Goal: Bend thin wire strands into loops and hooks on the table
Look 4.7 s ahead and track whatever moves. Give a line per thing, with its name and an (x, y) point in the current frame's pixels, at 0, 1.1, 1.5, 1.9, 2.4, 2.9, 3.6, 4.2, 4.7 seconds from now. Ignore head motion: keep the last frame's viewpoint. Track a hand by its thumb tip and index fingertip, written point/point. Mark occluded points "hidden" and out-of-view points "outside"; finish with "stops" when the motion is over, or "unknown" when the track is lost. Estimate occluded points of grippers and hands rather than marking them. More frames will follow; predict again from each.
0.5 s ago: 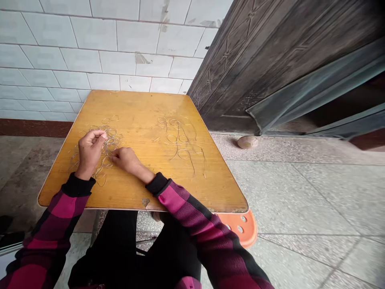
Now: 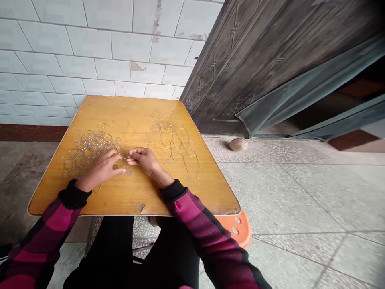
thin silver wire strand: (123, 156) (137, 143) (132, 152) (135, 168) (135, 175) (129, 162) (122, 159) (118, 162) (118, 160)
left hand: (123, 166)/(121, 163) (95, 149)/(95, 154) (104, 146)/(106, 144) (130, 175)/(130, 177) (132, 178)/(121, 183) (126, 160)/(125, 162) (126, 153)/(125, 155) (122, 150)/(120, 150) (121, 148)/(120, 148)
right hand: (126, 152)/(129, 155) (143, 141)/(145, 145) (140, 144)/(139, 149) (133, 158)/(129, 160) (132, 165)/(128, 172) (136, 149)/(133, 148) (121, 160)/(121, 166) (115, 165)/(118, 165) (113, 171)/(119, 163)

